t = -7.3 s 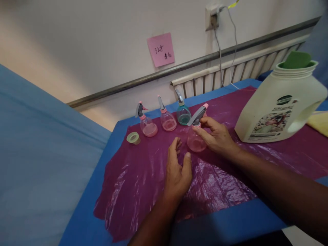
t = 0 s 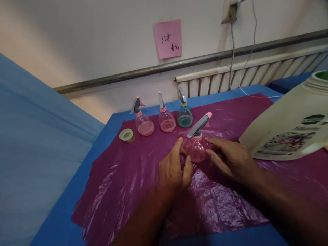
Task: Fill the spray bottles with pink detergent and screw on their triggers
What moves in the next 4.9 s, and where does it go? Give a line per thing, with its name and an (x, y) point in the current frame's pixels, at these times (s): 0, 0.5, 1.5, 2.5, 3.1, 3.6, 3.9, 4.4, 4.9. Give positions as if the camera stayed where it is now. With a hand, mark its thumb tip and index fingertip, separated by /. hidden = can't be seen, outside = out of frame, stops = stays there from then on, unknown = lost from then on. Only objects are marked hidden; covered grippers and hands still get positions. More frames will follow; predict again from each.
clear pink spray bottle: (195, 149) (198, 148) (185, 149) (188, 150) stops
grey and pink spray trigger with tube: (200, 126) (200, 126) (190, 125) (187, 127) stops
left hand: (187, 159)/(183, 139) (188, 158)/(189, 148) (188, 150)/(176, 130) (190, 136)/(177, 123) (194, 137)/(175, 122) (195, 135)/(176, 122) (190, 136)/(173, 121) (195, 132)/(171, 117) (192, 135)/(171, 121)
right hand: (209, 153)/(203, 141) (207, 150)/(204, 141) (192, 157)/(191, 136) (192, 157)/(192, 136) (193, 157)/(192, 137) (192, 158)/(191, 137) (193, 157)/(192, 135) (191, 157)/(191, 133) (193, 157)/(192, 135)

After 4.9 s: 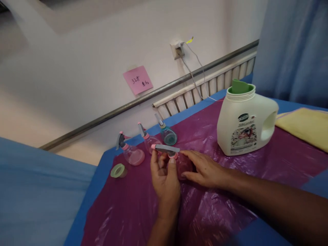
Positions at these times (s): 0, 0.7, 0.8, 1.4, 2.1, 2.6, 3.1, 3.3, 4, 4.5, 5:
grey and pink spray trigger with tube: (167, 150) (167, 152) (166, 151) (162, 152) (151, 151) (144, 140) (151, 142) (149, 143) (137, 151) (120, 187) (104, 234)
left hand: (172, 157)/(155, 148) (171, 158)/(155, 148) (173, 157)/(154, 148) (173, 155)/(155, 149) (157, 155)/(138, 151) (152, 143)/(120, 135) (154, 148)/(129, 133) (145, 150)/(133, 137) (143, 158)/(114, 139) (135, 186)/(110, 172) (114, 228)/(113, 219)

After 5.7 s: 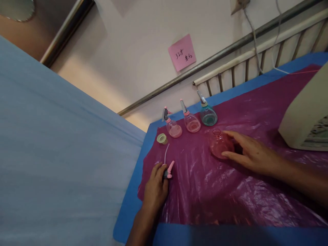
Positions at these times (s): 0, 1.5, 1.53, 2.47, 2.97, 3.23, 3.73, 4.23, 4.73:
clear pink spray bottle: (221, 145) (218, 142) (218, 142) (215, 145) (213, 142) (213, 142) (208, 140) (207, 139) (202, 139)
white detergent jug with green spout: (311, 113) (311, 113) (311, 113) (311, 113) (311, 113) (311, 113) outside (312, 108) (293, 114)
left hand: (165, 175)/(168, 166) (226, 151)/(211, 133) (226, 152)/(211, 133) (220, 150)/(207, 134) (218, 149)/(203, 132) (218, 149)/(203, 132) (214, 146)/(199, 130) (214, 147)/(197, 130) (209, 145)/(191, 128)
right hand: (223, 152)/(221, 133) (225, 150)/(219, 129) (225, 151)/(219, 129) (222, 151)/(215, 132) (297, 113)/(294, 89) outside outside unknown

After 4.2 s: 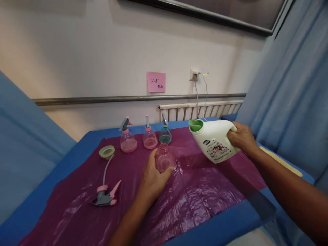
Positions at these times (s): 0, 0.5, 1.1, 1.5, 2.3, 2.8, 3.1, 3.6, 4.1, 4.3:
clear pink spray bottle: (165, 159) (161, 158) (158, 159) (157, 161) (156, 157) (156, 155) (156, 154) (157, 151) stops
white detergent jug with green spout: (219, 143) (212, 145) (209, 147) stops
left hand: (169, 166)/(158, 150) (167, 164)/(153, 146) (161, 167)/(151, 148) (158, 171)/(152, 150) (154, 167)/(155, 145) (148, 165)/(156, 143) (147, 163)/(155, 142) stops

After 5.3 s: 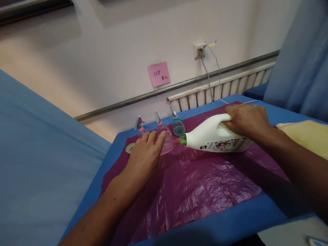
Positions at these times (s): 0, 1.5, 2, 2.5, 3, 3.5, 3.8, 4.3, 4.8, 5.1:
clear pink spray bottle: (168, 143) (168, 144) (168, 143) (168, 143) (169, 142) (169, 140) (170, 140) (171, 139) (172, 137) (173, 135)
left hand: (156, 153)/(164, 134) (155, 152)/(164, 134) (155, 152)/(164, 133) (155, 151)/(165, 133) (155, 151)/(166, 133) (156, 148)/(167, 131) (155, 148)/(167, 131) (155, 144)/(168, 129) (156, 139)/(169, 128) (158, 137)/(170, 127)

